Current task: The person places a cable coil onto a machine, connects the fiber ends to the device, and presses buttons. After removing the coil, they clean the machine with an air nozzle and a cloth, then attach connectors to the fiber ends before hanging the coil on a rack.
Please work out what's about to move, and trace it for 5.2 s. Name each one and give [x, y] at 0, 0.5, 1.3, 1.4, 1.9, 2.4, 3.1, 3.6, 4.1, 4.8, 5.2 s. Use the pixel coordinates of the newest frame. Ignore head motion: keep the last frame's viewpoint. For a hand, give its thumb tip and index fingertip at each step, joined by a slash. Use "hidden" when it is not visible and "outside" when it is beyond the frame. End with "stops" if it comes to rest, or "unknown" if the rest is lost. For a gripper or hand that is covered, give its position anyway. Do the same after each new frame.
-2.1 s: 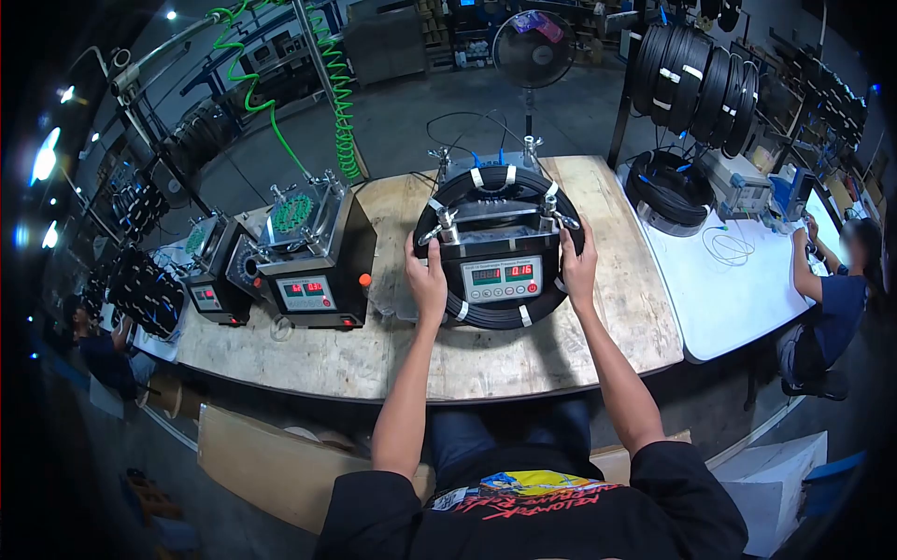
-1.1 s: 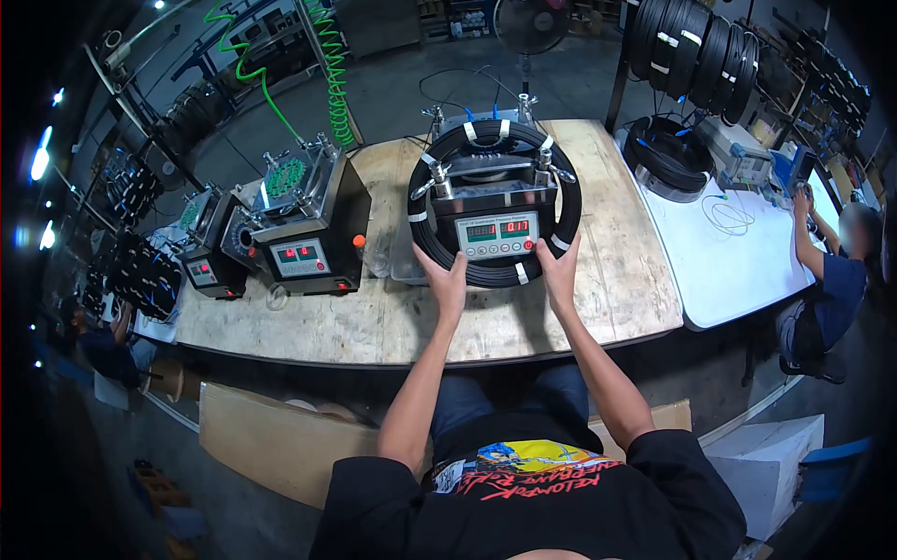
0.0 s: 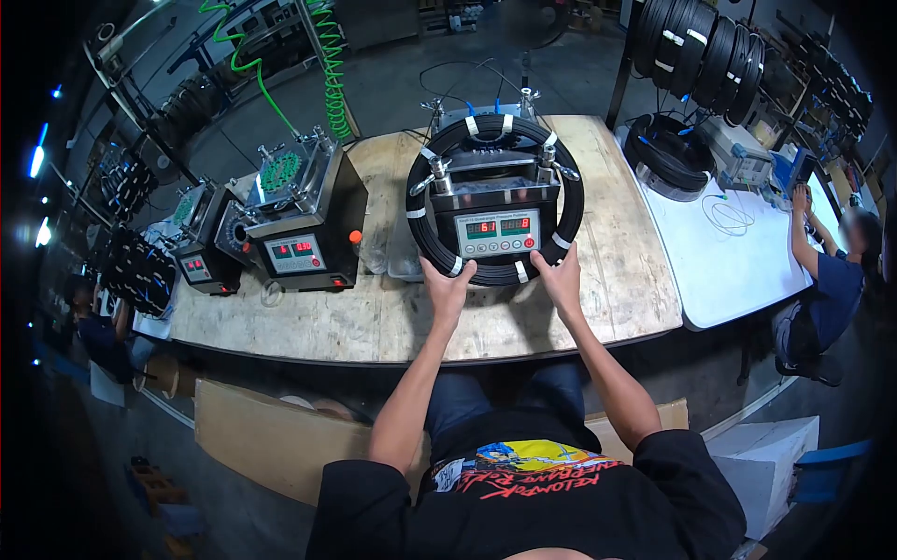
left hand: [475, 263]/[429, 240] [435, 229]/[419, 222] [428, 211]/[428, 217] [422, 210]/[425, 216] [417, 172]/[417, 154] [422, 174]/[418, 147] [455, 142]/[445, 127] [446, 157]/[434, 135] [432, 164]/[391, 144] [430, 193]/[406, 175] [434, 225]/[403, 211]
right hand: [533, 252]/[555, 237] [561, 214]/[562, 209] [576, 178]/[566, 188] [576, 178]/[566, 183] [562, 147]/[555, 134] [563, 153]/[561, 134] [528, 140]/[529, 116] [539, 148]/[546, 124] [551, 170]/[572, 155] [566, 183]/[575, 167] [561, 210]/[577, 192]

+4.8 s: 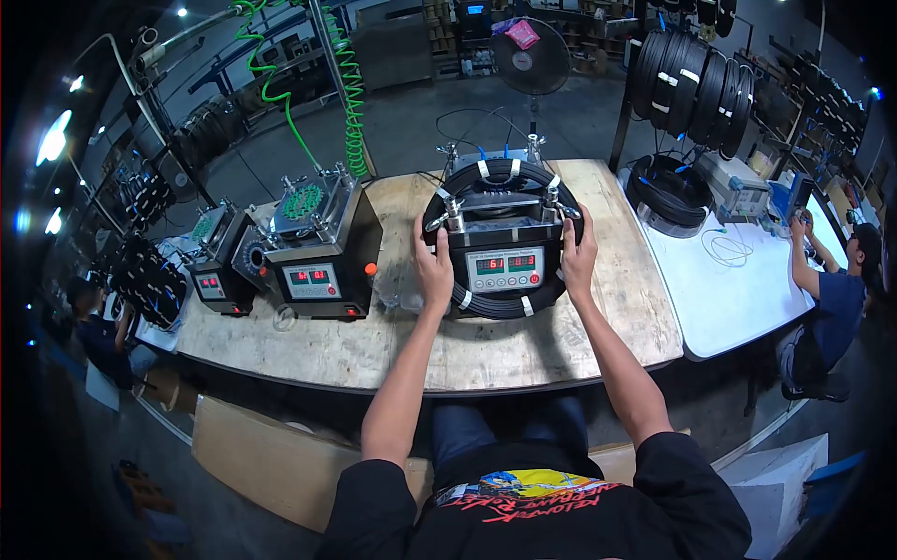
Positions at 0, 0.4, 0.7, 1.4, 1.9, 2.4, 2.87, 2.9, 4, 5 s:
left hand: [444, 229]/[422, 212] [446, 260]/[418, 246] [448, 261]/[418, 245] [450, 225]/[425, 202] [472, 193]/[457, 169] [469, 176]/[469, 158] [475, 183]/[489, 155] [475, 183]/[489, 155] [456, 202]/[428, 175] [438, 226]/[430, 221]
right hand: [568, 222]/[577, 207] [564, 247]/[579, 230] [564, 248]/[578, 231] [553, 228]/[582, 195] [539, 197]/[547, 167] [533, 175]/[527, 153] [526, 182]/[503, 154] [526, 182]/[503, 154] [550, 192]/[574, 162] [568, 222]/[574, 208]

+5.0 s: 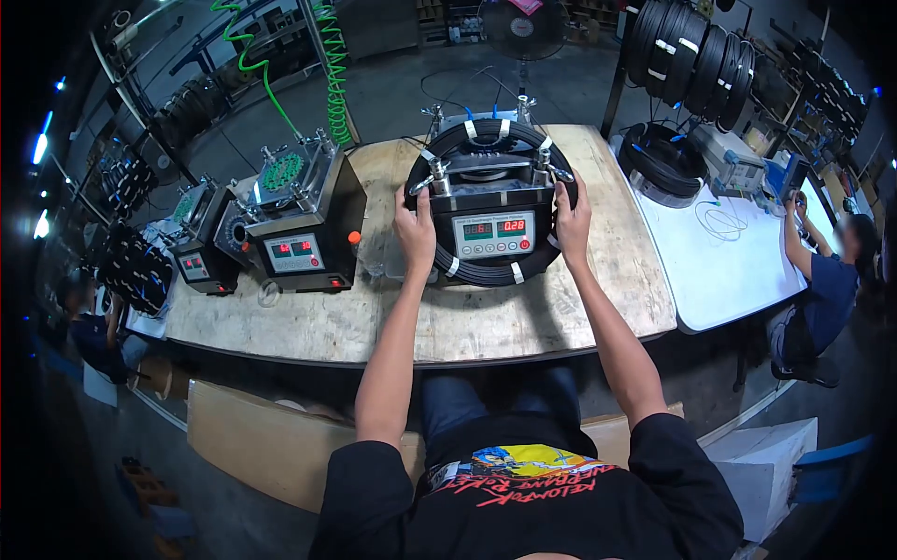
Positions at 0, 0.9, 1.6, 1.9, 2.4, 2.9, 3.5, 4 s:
left hand: [423, 190]/[414, 185] [461, 247]/[413, 242] [472, 262]/[417, 247] [447, 240]/[411, 229] [405, 200]/[420, 204] [400, 191]/[401, 170] [451, 136]/[453, 122] [451, 134]/[452, 122]
right hand: [560, 186]/[567, 172] [544, 226]/[560, 209] [528, 249]/[551, 231] [551, 227]/[556, 219] [572, 171]/[563, 167] [574, 167]/[562, 151] [527, 135]/[522, 120] [533, 85]/[543, 102]

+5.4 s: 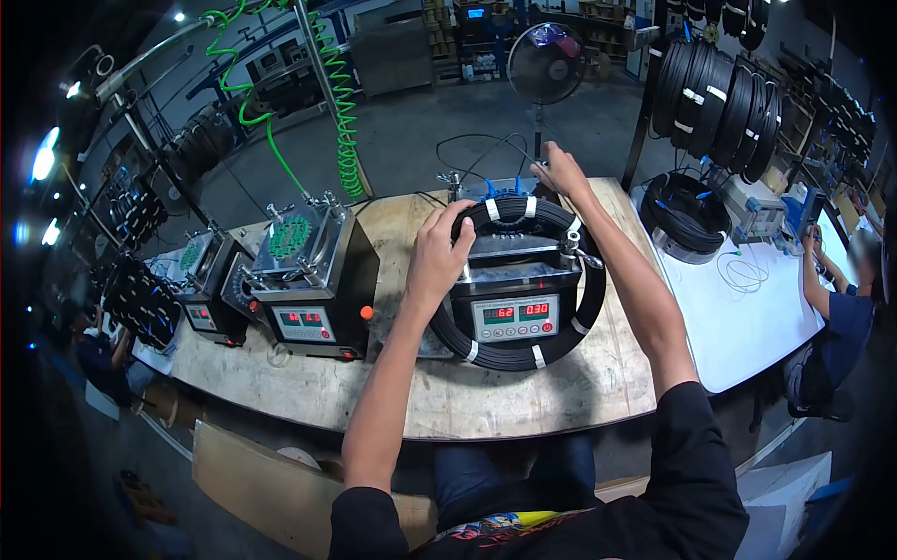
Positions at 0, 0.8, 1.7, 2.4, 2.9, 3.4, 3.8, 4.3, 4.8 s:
left hand: [469, 220]/[470, 204] [434, 195]/[416, 175] [431, 170]/[443, 177] [444, 158]/[474, 171] [438, 248]/[430, 215] [436, 260]/[429, 266] [440, 270]/[432, 276] [459, 287]/[460, 278] [468, 282]/[421, 241]
right hand: [533, 164]/[545, 151] [548, 208]/[561, 175] [548, 206]/[558, 187] [548, 207]/[561, 188] [549, 206]/[560, 188] [549, 207]/[561, 192] [549, 206]/[561, 195] [552, 205]/[561, 195] [588, 236]/[581, 217]

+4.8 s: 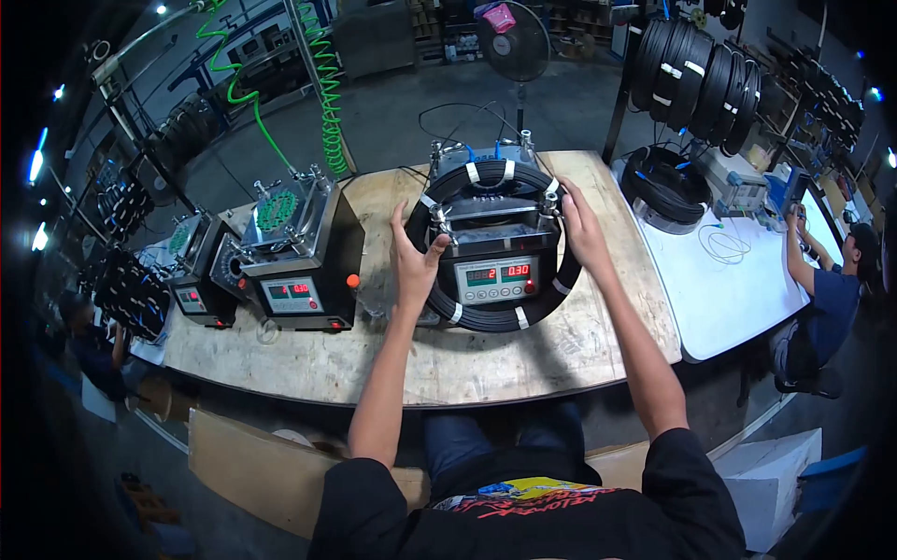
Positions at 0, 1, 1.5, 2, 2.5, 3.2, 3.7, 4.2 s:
left hand: [450, 240]/[404, 205] [455, 238]/[416, 202] [454, 238]/[415, 204] [452, 238]/[414, 206] [453, 237]/[415, 205] [406, 191]/[416, 195] [476, 163]/[463, 154] [477, 155]/[466, 151]
right hand: [566, 197]/[559, 180] [540, 234]/[545, 195] [544, 141]/[547, 130] [495, 163]/[502, 146] [492, 157]/[502, 146] [558, 138]/[559, 140] [566, 144]/[563, 148] [551, 143]/[551, 136]

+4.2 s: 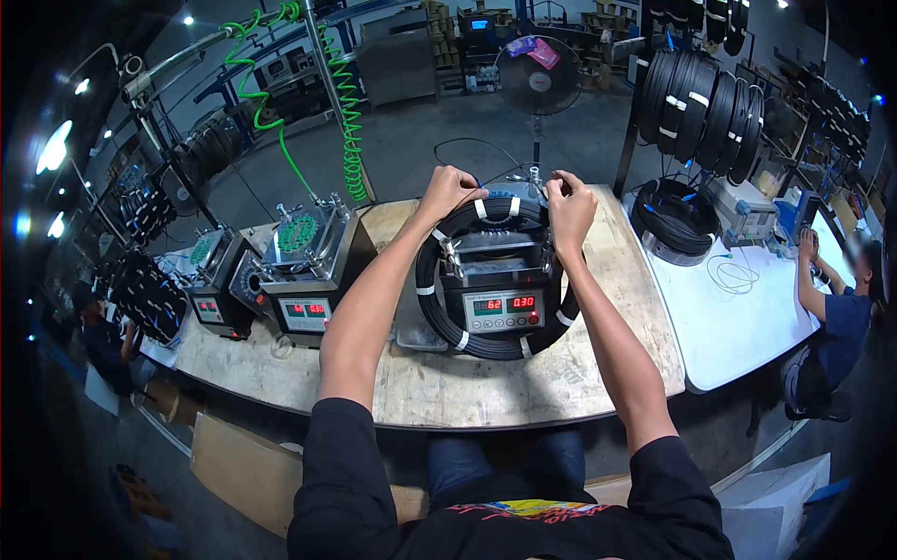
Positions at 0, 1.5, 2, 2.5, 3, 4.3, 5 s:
black cable coil with white tape: [499, 277] [499, 279] [504, 272] [506, 408] [509, 419] stops
metal polishing plate with blue ring: [496, 228] [496, 228] [496, 228] [496, 228] [496, 228] [493, 197] [464, 164]
left hand: [487, 192]/[477, 187] [439, 321]/[413, 292] [429, 302]/[408, 269] [432, 428]/[409, 391] [449, 425]/[432, 397] [467, 220]/[459, 201] [440, 203]/[427, 210]
right hand: [555, 181]/[555, 174] [571, 263]/[575, 231] [576, 262]/[587, 230] [582, 401]/[594, 371] [566, 410]/[576, 396] [531, 181]/[535, 190] [533, 189]/[535, 188]

